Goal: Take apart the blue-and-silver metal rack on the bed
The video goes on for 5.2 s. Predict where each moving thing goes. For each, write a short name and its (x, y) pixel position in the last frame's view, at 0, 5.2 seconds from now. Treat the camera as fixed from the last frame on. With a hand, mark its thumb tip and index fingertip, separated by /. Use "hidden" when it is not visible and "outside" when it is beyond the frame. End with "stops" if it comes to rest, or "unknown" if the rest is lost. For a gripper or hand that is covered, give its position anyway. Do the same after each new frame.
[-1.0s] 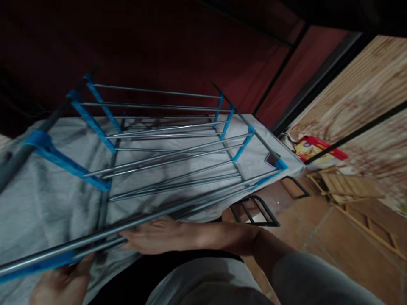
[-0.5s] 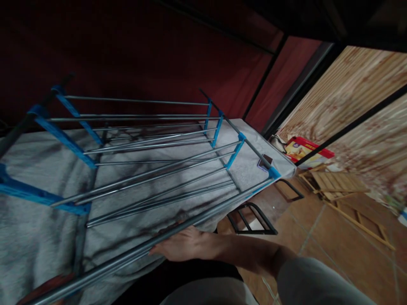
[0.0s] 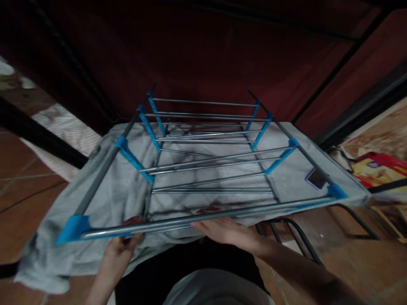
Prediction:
silver metal rod: (207, 221) (213, 205)
left hand: (143, 234)/(139, 227) (177, 220)/(192, 204)
right hand: (195, 223)/(193, 222) (296, 219)/(296, 212)

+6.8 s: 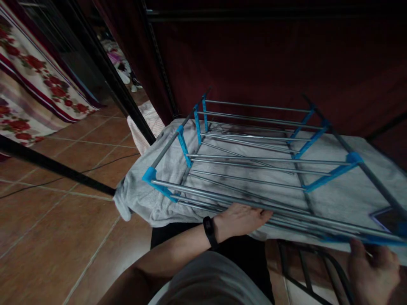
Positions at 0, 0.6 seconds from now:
left hand: (257, 217)/(265, 217) (254, 211)/(267, 208)

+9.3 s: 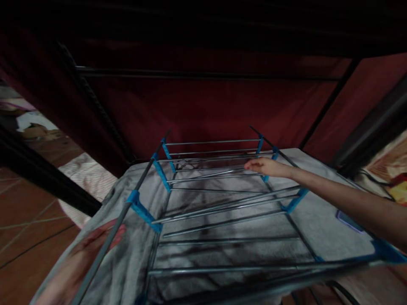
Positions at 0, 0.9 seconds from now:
right hand: (248, 169)/(243, 170) (286, 161)/(280, 158)

